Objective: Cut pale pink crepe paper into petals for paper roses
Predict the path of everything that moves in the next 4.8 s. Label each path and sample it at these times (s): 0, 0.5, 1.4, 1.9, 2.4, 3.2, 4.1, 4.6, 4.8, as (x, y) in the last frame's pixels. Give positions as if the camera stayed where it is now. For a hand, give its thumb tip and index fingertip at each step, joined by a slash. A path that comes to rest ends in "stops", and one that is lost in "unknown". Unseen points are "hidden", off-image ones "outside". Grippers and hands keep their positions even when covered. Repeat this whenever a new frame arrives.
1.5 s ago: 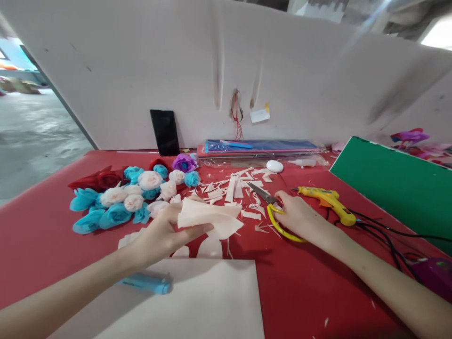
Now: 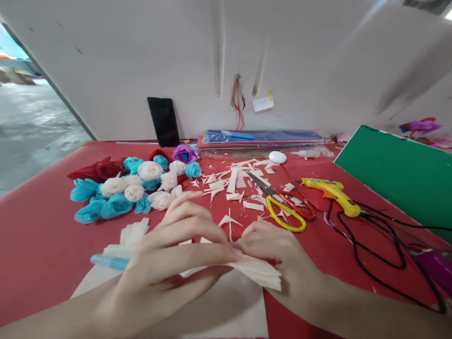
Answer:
large pale pink crepe paper petal stack: (244, 264) (246, 237) (246, 268) (276, 276) (286, 286) (278, 308) (257, 218) (255, 224) (257, 220)
left hand: (219, 249)/(240, 261) (223, 237)/(236, 228) (216, 242)/(237, 251) (219, 296)/(234, 305) (190, 234)/(221, 244) (193, 235)/(218, 249) (220, 250)/(221, 260) (215, 254)/(215, 264) (218, 252)/(224, 250)
right hand: (236, 264)/(243, 284) (246, 243)/(250, 267) (240, 256)/(245, 256) (267, 248)/(234, 250) (276, 261)/(238, 273) (268, 293)/(252, 310) (264, 206)/(277, 213) (263, 215)/(273, 215) (263, 211)/(277, 211)

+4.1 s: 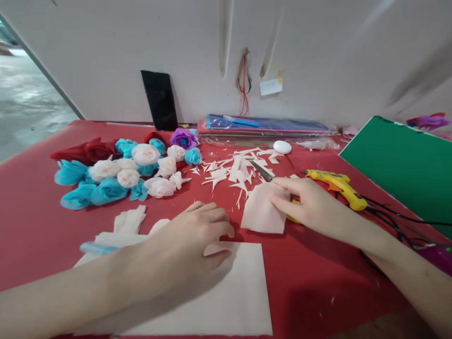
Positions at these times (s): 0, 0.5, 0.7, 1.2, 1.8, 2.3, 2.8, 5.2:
large pale pink crepe paper petal stack: (264, 210) (262, 216) (264, 212) (266, 222) (264, 235) (257, 238) (249, 237) (259, 224)
left hand: (224, 241)/(225, 252) (218, 245)/(218, 256) (221, 243)/(227, 241) (220, 250)/(221, 253) (224, 248)/(224, 259) (225, 225)/(224, 231) (215, 216)/(215, 224) (154, 296)/(198, 275)
right hand: (272, 197)/(287, 205) (269, 206)/(282, 207) (270, 202)/(286, 203) (274, 213)/(286, 211) (271, 225)/(282, 224) (260, 232)/(270, 233) (255, 233)/(267, 234) (280, 264)/(260, 256)

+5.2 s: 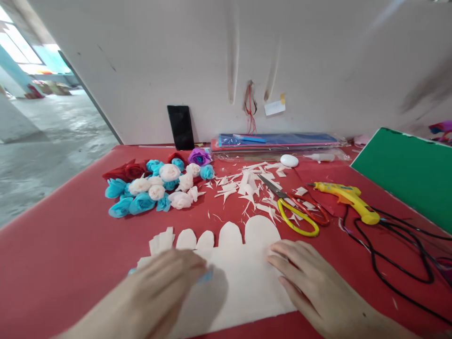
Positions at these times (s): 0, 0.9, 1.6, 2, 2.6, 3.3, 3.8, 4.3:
left hand: (178, 287)/(212, 274) (175, 249)/(194, 254) (180, 239)/(192, 247) (195, 226)/(209, 236) (205, 235)/(206, 242) (208, 242)/(212, 242) (208, 245)/(211, 248) (208, 241)/(212, 247)
right hand: (284, 272)/(265, 264) (221, 250)/(218, 248) (224, 247)/(221, 254) (224, 248)/(221, 255) (224, 247)/(220, 255) (226, 247)/(221, 252) (236, 226)/(228, 229) (236, 231)/(225, 229)

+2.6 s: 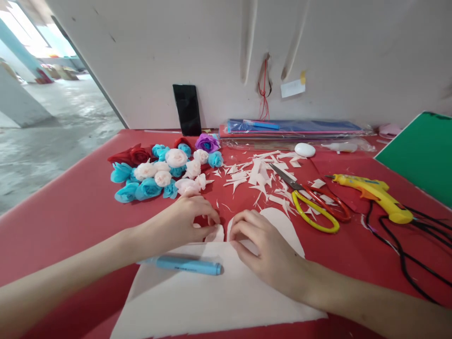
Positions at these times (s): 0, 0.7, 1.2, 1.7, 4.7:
left hand: (215, 226)/(215, 233) (218, 234)/(221, 233) (218, 236)/(221, 240) (218, 232)/(222, 239) (234, 217)/(251, 210)
right hand: (235, 240)/(231, 248) (237, 239)/(232, 245) (249, 218)/(240, 221) (247, 223)/(236, 221) (265, 124)/(264, 132)

